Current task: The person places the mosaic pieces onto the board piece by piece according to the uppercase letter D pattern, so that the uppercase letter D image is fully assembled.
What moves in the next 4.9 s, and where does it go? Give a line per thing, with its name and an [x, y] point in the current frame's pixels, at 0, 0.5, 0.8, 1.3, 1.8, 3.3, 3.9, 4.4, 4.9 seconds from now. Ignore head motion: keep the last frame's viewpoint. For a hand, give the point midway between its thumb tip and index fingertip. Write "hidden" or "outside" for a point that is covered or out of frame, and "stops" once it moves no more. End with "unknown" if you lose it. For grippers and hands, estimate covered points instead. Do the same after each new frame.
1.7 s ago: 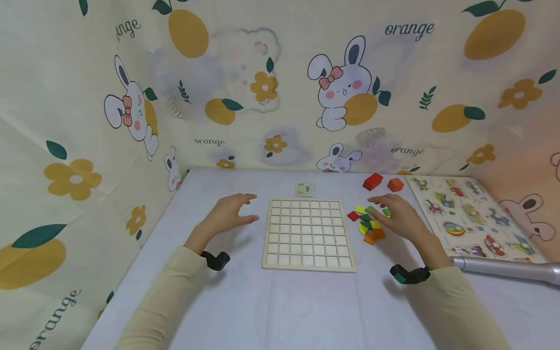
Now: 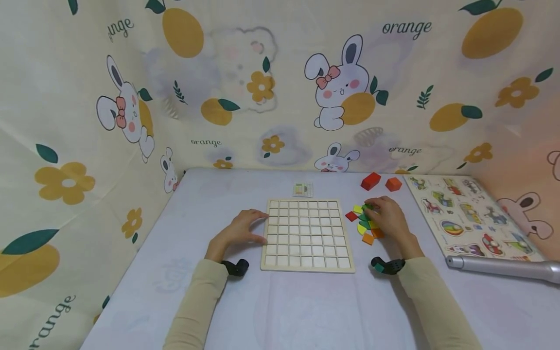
light green square tile: [367, 207] [337, 201] [315, 203] [289, 213] [282, 211] stops
light green square tile: [386, 212] [386, 212] [386, 212] [386, 212] [386, 212] hidden [387, 210] [391, 209] [351, 204]
right hand: [370, 207] [340, 201] [318, 203] [294, 211] [288, 214] [366, 200] [389, 210] [392, 210] [355, 203]

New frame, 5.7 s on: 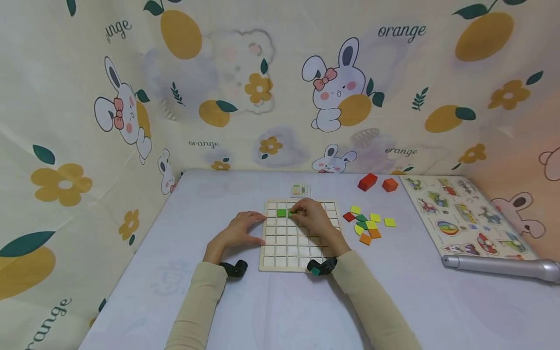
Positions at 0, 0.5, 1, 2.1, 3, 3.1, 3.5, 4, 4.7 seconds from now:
yellow square tile: [355, 209] [355, 209] [355, 209] [355, 208] [324, 205] [317, 206] [302, 213] stops
right hand: [296, 214] [295, 214] [308, 207] [357, 209] [329, 205] [322, 206] [306, 213] [306, 214] [338, 205]

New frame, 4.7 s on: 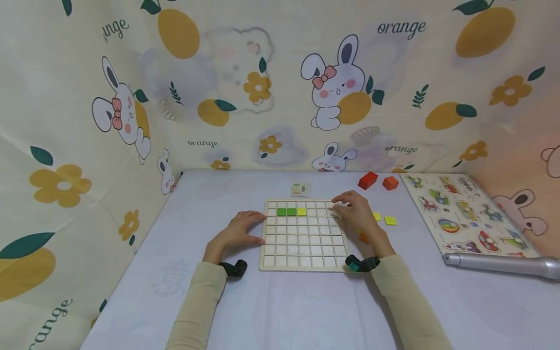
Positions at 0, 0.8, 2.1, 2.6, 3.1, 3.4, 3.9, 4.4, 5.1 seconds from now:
dark green quarter-circle tile: [362, 215] [362, 215] [316, 216] [312, 220] stops
red square tile: [350, 215] [350, 215] [350, 215] [350, 215] [350, 215] [349, 215] [349, 215] [347, 213] [316, 230]
right hand: [338, 204] [365, 214] [322, 216] [317, 221] [317, 219] [334, 212] [350, 214] [350, 212] [320, 231]

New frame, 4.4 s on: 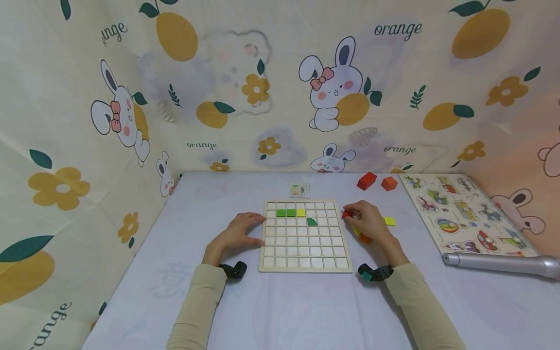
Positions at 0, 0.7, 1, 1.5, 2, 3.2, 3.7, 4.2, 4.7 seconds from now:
red square tile: [347, 214] [315, 230] stops
dark green quarter-circle tile: [361, 224] [361, 224] [361, 224] [361, 224] hidden [360, 224] [356, 220] [323, 234] [313, 239]
right hand: [349, 213] [319, 232] [319, 232] [318, 232] [341, 219] [365, 225] [361, 221] [329, 233] [318, 237]

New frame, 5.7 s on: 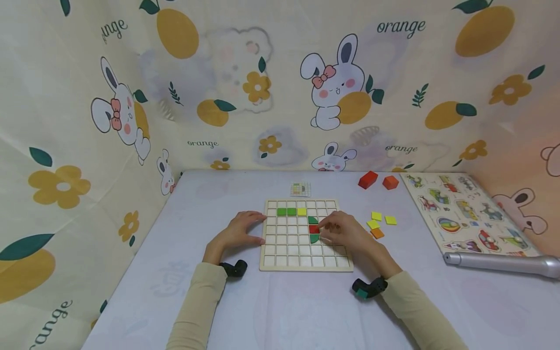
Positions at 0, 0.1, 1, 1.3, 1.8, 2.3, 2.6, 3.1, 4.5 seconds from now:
yellow quarter-circle tile: hidden hidden [358, 226] [355, 225] [316, 244] [305, 252] stops
right hand: [325, 231] [331, 227] [360, 229] [357, 225] [321, 245] [312, 252] [313, 252] [311, 252] [367, 239]

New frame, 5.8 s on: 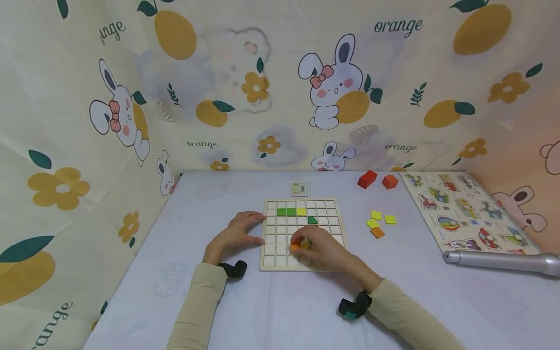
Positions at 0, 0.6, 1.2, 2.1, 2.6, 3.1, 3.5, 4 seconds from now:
orange square tile: [377, 232] [377, 232] [377, 232] [377, 231] [378, 231] [373, 229] [331, 236] [290, 248]
right hand: [298, 248] [297, 253] [313, 235] [374, 233] [377, 233] [370, 229] [330, 237] [294, 248]

